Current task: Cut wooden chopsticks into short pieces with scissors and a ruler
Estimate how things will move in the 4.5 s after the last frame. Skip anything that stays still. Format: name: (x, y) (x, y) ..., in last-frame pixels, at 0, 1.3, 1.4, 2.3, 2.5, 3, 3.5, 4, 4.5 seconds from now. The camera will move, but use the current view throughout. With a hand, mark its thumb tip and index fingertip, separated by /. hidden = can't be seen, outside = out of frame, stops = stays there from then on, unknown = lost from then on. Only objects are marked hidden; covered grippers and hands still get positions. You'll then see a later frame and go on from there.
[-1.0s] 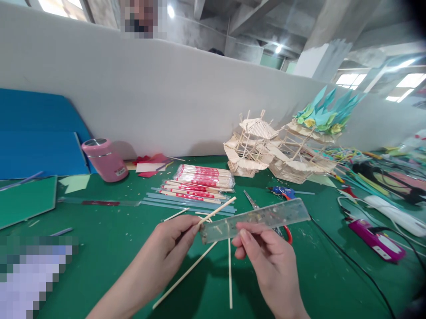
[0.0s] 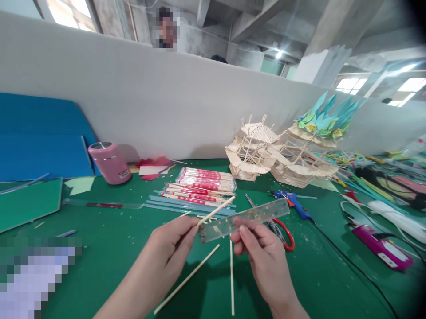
clear plastic ruler: (244, 221) (238, 224) (239, 224) (242, 224) (241, 225) (242, 225) (244, 225) (244, 227) (242, 231)
short wooden chopstick: (214, 212) (209, 213) (210, 213) (216, 221) (218, 226) (217, 229) (217, 230) (217, 228) (213, 231)
left hand: (200, 231)/(205, 237) (199, 227)/(198, 244) (198, 226)/(198, 244) (205, 230)/(207, 248) (208, 233)/(209, 249) (208, 235)/(212, 250) (205, 236)/(210, 251) (203, 236)/(208, 252) (199, 239)/(202, 253)
right hand: (242, 230)/(235, 223) (241, 227)/(233, 234) (243, 227)/(234, 234) (239, 228)/(233, 232) (240, 228)/(233, 232) (240, 228)/(234, 232) (241, 231)/(235, 232) (240, 233)/(235, 233) (239, 236)/(235, 241)

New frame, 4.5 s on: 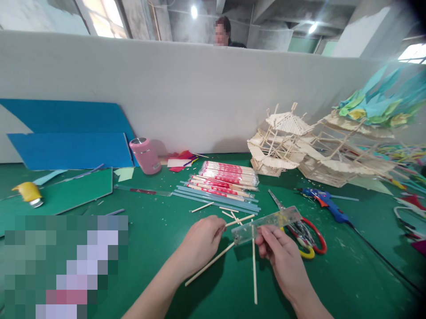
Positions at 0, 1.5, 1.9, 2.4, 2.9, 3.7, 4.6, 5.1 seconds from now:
clear plastic ruler: (266, 225) (252, 238) stops
short wooden chopstick: (236, 222) (227, 233) (228, 234) (230, 233) stops
left hand: (223, 227)/(226, 240) (213, 244)/(219, 238) stops
right hand: (263, 229)/(258, 233) (248, 242)/(244, 245) (249, 241)/(244, 244) (249, 240)/(244, 244) stops

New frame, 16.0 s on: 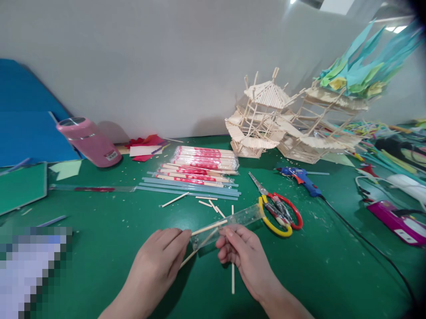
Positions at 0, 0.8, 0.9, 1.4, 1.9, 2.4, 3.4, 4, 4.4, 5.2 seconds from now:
clear plastic ruler: (228, 228) (227, 228) (227, 228) (229, 229) (229, 230) (229, 230) (227, 233) (207, 271) (202, 277) (202, 277)
short wooden chopstick: (206, 229) (206, 229) (206, 229) (208, 230) (206, 230) (207, 230) (174, 224) (168, 235) (192, 245) (206, 248)
left hand: (186, 244)/(193, 237) (186, 243)/(193, 238) (185, 244)/(193, 238) (187, 245)/(193, 238) (187, 246)/(194, 238) (188, 245)/(194, 237) (174, 226)/(179, 228) (171, 231)/(178, 229) (195, 248)/(200, 256) (199, 252)/(205, 250)
right hand: (227, 228)/(222, 235) (227, 228)/(222, 235) (227, 228)/(223, 235) (227, 231)/(223, 236) (227, 231)/(223, 236) (226, 231)/(221, 236) (226, 236)/(222, 242) (209, 261)/(219, 276) (207, 251)/(189, 239) (217, 248)/(210, 250)

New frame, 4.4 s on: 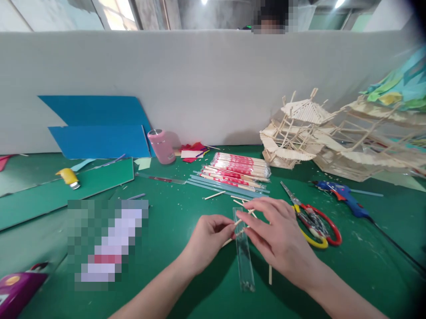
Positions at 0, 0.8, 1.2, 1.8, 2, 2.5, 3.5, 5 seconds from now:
clear plastic ruler: (243, 249) (243, 249) (244, 249) (253, 244) (255, 227) (272, 212) (262, 206) (259, 200)
short wooden chopstick: (238, 222) (245, 230) (270, 234) (284, 229) (291, 220) (298, 217) (295, 208) (301, 194)
left hand: (239, 226)/(241, 234) (241, 231)/(244, 232) (238, 234)/(254, 223) (241, 228)/(244, 229) (237, 230)/(243, 225) (254, 220)/(260, 207) (250, 216)/(253, 204) (244, 208)/(258, 199)
right hand: (250, 228)/(237, 216) (254, 232)/(247, 234) (292, 245)/(282, 240) (306, 245)/(296, 237) (313, 236)/(302, 227) (328, 236)/(315, 224) (320, 224)/(308, 215) (317, 210)/(307, 202)

